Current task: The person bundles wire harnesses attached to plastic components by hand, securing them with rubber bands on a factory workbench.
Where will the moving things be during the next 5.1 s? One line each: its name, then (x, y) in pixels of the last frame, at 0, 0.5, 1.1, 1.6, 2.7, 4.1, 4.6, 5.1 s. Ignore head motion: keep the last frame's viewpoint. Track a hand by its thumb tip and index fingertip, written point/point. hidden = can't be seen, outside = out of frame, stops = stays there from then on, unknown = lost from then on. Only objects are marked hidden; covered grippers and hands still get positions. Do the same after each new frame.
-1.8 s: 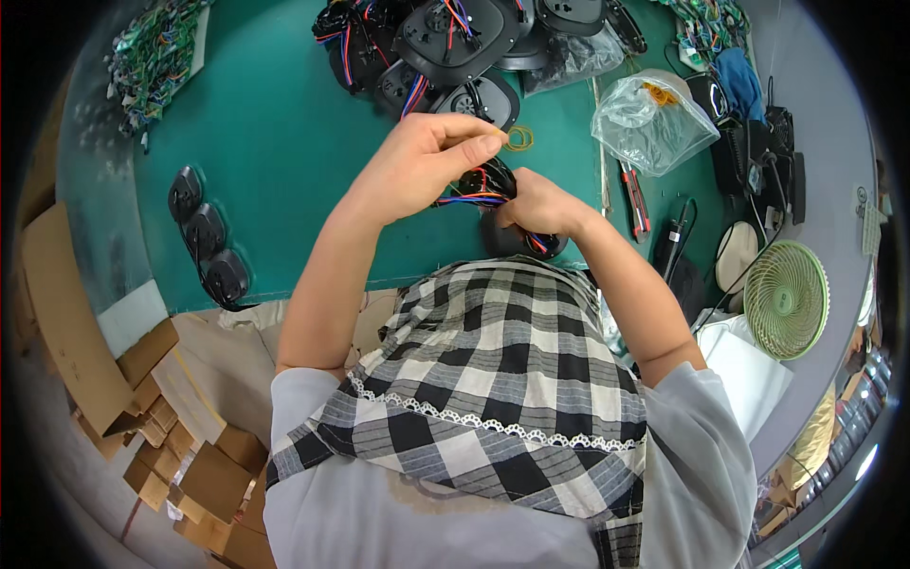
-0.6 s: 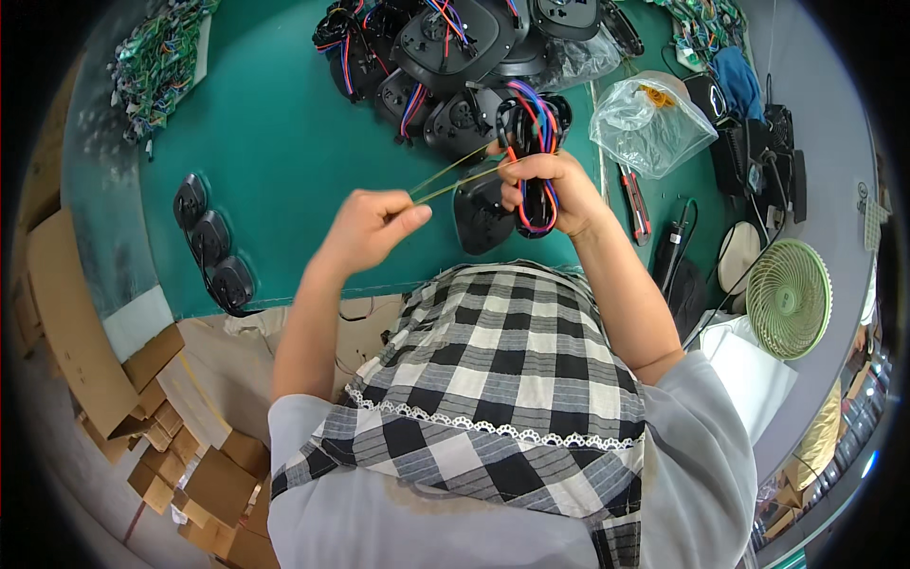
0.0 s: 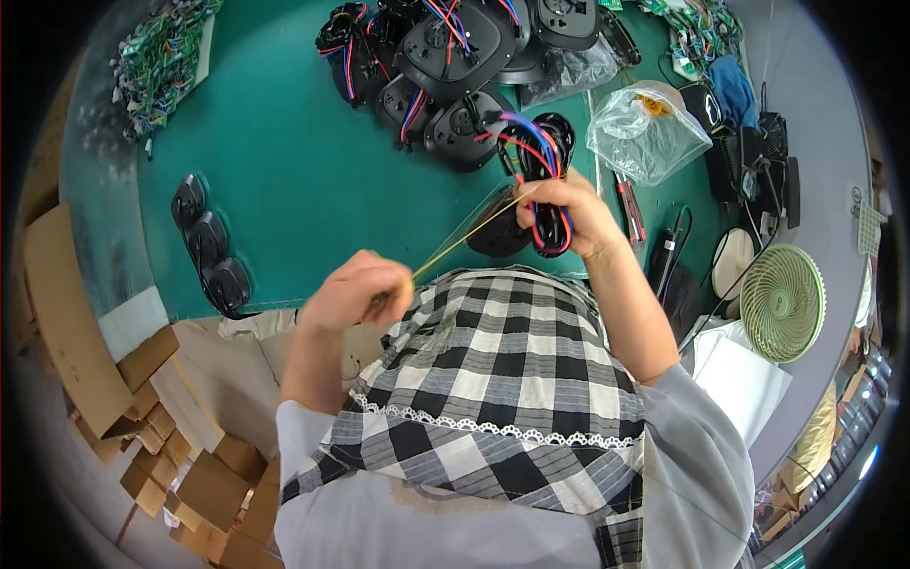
black plastic housing with wire harness: (500, 225) (465, 228) (513, 236) (480, 210) (464, 220) (462, 257) (432, 191) (431, 173)
yellow rubber band: (466, 235) (477, 194) (472, 192) (456, 178) (455, 191) (444, 209) (465, 109) (443, 143)
left hand: (387, 263)/(389, 294) (364, 207)/(426, 140) (410, 229)/(453, 238) (368, 179)/(451, 148) (324, 196)/(413, 113) (441, 173)/(432, 177) (367, 124)/(422, 86) (424, 92)/(420, 83)
right hand: (527, 190)/(515, 181) (536, 169)/(491, 167) (525, 163)/(513, 156) (526, 163)/(506, 146) (511, 182)/(485, 162) (454, 209)/(446, 187) (484, 102)/(473, 84) (461, 148)/(453, 121)

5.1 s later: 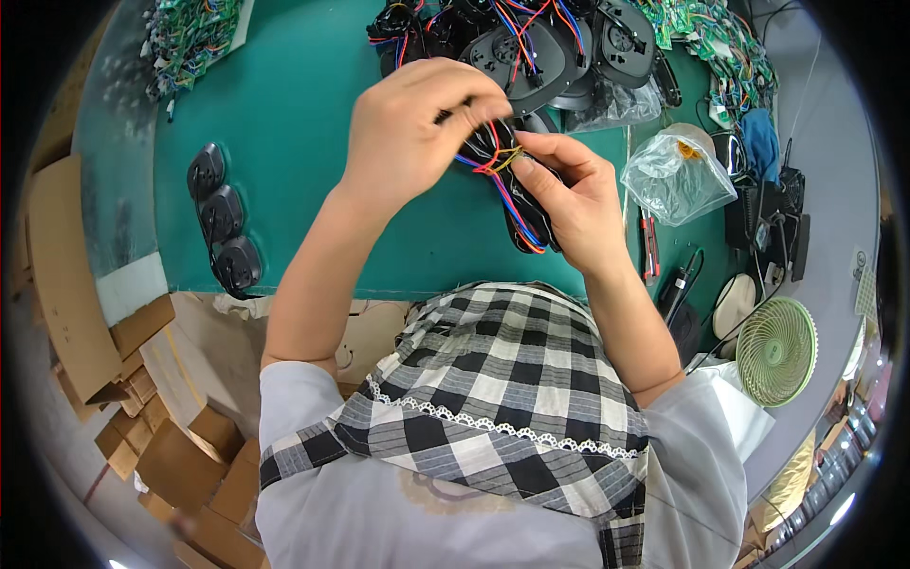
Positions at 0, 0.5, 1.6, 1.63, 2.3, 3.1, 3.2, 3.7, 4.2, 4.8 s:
black plastic housing with wire harness: (512, 192) (560, 58) (573, 81) stops
black plastic housing with wire harness: (222, 213) (222, 213) (252, 165) (251, 167) (286, 186) (502, 260) (497, 258) (511, 199) (517, 267) (541, 230)
black plastic housing with wire harness: (509, 143) (509, 143) (503, 108) (498, 102) (473, 103) stops
left hand: (495, 105)/(492, 96) (366, 194)/(325, 181) (250, 211)/(258, 223) (244, 214)/(251, 225) (244, 250)/(227, 245) (348, 75)/(329, 89) (381, 87)/(358, 99) (421, 221)/(409, 228) (351, 217)/(342, 226) (447, 303)/(438, 308)
right hand: (517, 165)/(511, 137) outside (491, 136)/(535, 68) (488, 130)/(531, 62) (434, 150)/(442, 72) (532, 204)/(501, 212) (547, 166)/(508, 173) (559, 97)/(545, 67) (476, 183)/(464, 250) (462, 184)/(449, 150)

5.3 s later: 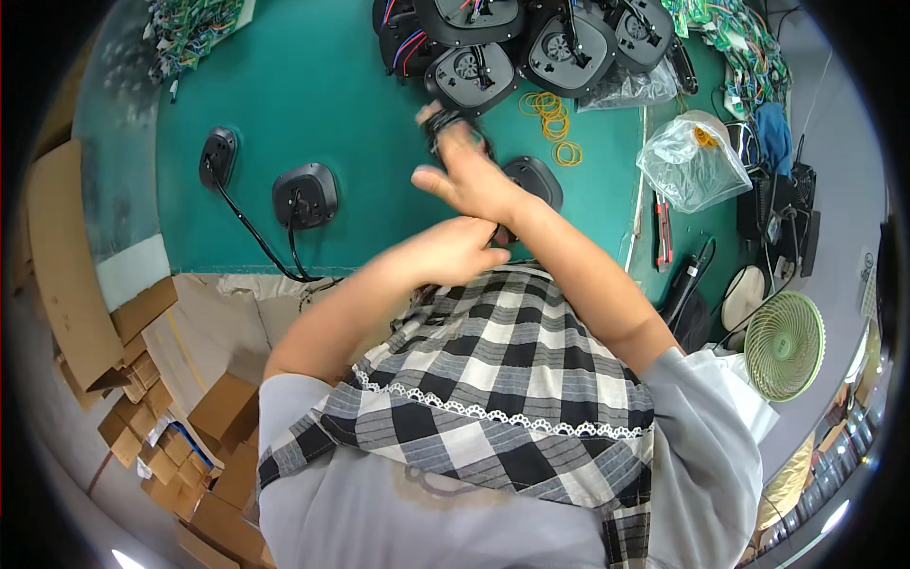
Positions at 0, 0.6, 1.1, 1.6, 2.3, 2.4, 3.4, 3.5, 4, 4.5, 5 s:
black plastic housing with wire harness: (530, 189) (522, 197) (497, 225) (491, 221) (514, 228) (516, 228) (528, 229) (532, 229) (519, 225) (540, 230) (520, 224)
yellow rubber band: hidden hidden hidden hidden hidden hidden hidden (504, 122) (510, 167) (540, 166) (506, 164)
left hand: (497, 259)/(492, 241) (498, 259)/(491, 239) (474, 234)/(467, 224) (454, 150)/(482, 164) (504, 215)/(517, 181) (511, 216)/(526, 181) (504, 121)/(494, 118) (510, 132)/(504, 135) (486, 140)/(493, 139) (514, 190)/(519, 182) (421, 139)/(444, 123)
right hand: (435, 154)/(440, 131) (437, 163)/(457, 114) (495, 126)/(498, 106) (548, 137)/(460, 158) (494, 202)/(491, 184) (500, 199)/(496, 180) (544, 197)/(542, 196) (548, 185)/(541, 174) (524, 183)/(523, 178) (522, 163)/(517, 165) (566, 165)/(534, 152)

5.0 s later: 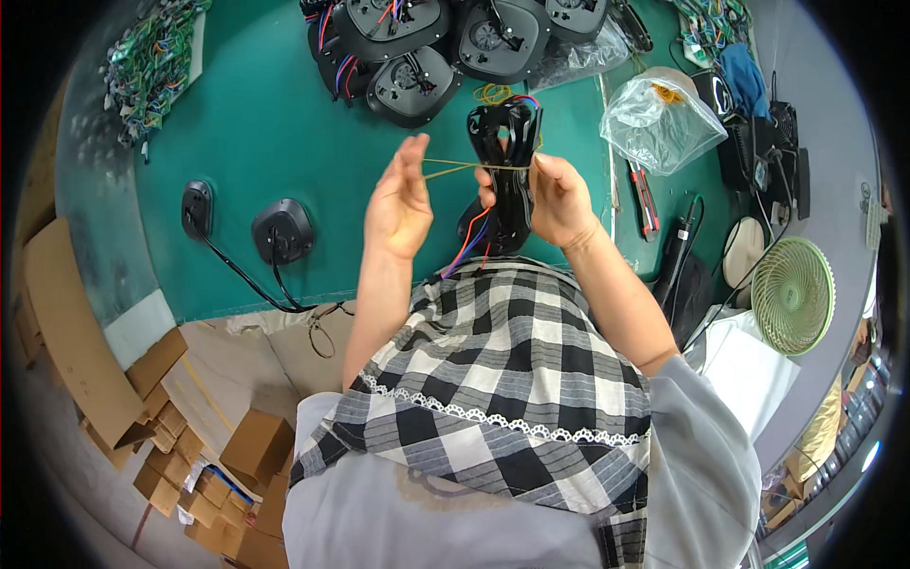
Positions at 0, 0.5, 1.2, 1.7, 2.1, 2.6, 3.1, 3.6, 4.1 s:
black plastic housing with wire harness: (495, 225) (553, 201) (504, 207) outside (487, 0) stops
black plastic housing with wire harness: (283, 230) (283, 230) (283, 230) (294, 231) (352, 261) (502, 229) (477, 206) (518, 242) (506, 235)
yellow rubber band: (469, 166) (531, 246) (482, 178) hidden hidden hidden hidden hidden hidden
left hand: (381, 158)/(403, 137) (526, 250)/(530, 222) (442, 195)/(447, 186) (309, 296)/(301, 300) (322, 252)/(307, 244) (324, 160)/(323, 173) (489, 254)/(475, 248) (403, 217)/(393, 227) (458, 225)/(445, 229)
right hand: (528, 156)/(493, 149) (483, 182)/(483, 178) (494, 170)/(496, 156) outside (284, 177)/(299, 163) (470, 119)/(435, 138) (428, 120)/(412, 82) (438, 204)/(442, 257) (434, 189)/(440, 215)

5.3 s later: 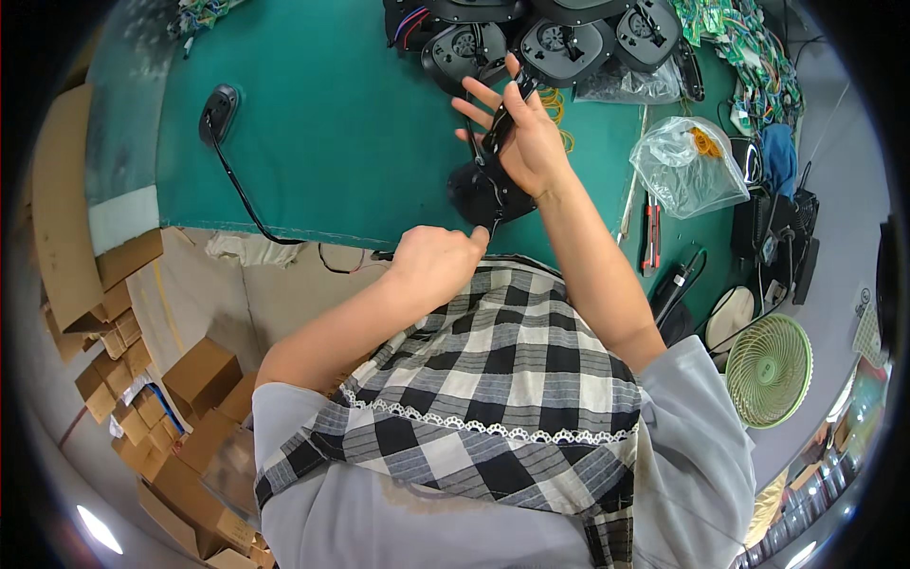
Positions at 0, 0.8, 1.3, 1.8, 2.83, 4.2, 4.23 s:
black plastic housing with wire harness: (491, 192) (508, 242) (517, 169) (527, 214) (523, 222) (517, 207) (516, 206)
left hand: (470, 251)/(459, 244) (409, 141)/(400, 150) (476, 260)/(473, 248) (450, 212)/(436, 209) (401, 130)/(407, 144) (478, 175)/(523, 157) (484, 168)/(522, 161)
right hand: (520, 82)/(515, 59) (481, 151)/(437, 176) (455, 123)/(458, 80) (494, 118)/(492, 85) (541, 156)/(471, 116) (550, 205)/(544, 214) (550, 198)/(544, 208)

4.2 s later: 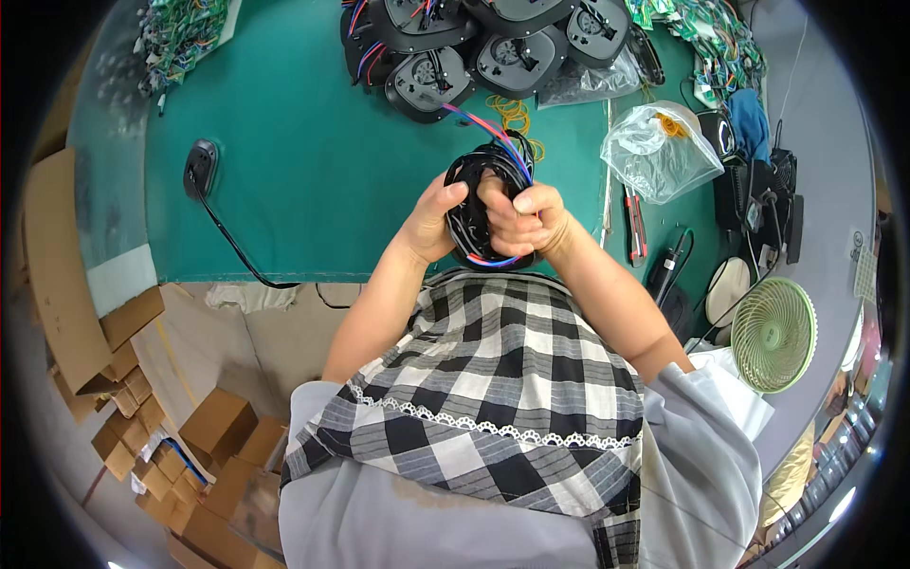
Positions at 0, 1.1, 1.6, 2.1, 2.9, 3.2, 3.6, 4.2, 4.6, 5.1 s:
black plastic housing with wire harness: (492, 213) (514, 225) (512, 237) (517, 233) (554, 203) (565, 208) (535, 225) (522, 216) (579, 175) (538, 227)
yellow rubber band: hidden hidden hidden (489, 130) (496, 134) (514, 195) (476, 157) (430, 142) (481, 189) (477, 174)
left hand: (456, 182)/(493, 172) (520, 207)/(493, 183) (527, 147)/(523, 137) (489, 139)/(478, 131) (489, 110)/(501, 79) (503, 257)/(533, 248) (473, 195)/(466, 168) (431, 165)/(387, 153) (396, 119)/(492, 98) (447, 208)/(411, 215)
right hand: (521, 200)/(518, 211) (469, 276)/(463, 233) (539, 227)/(544, 214) (539, 201)/(545, 199) (516, 219)/(509, 205) (519, 218)/(510, 207) (506, 206)/(497, 186) (511, 204)/(495, 166) (521, 172)/(516, 135) (558, 177)/(527, 150)

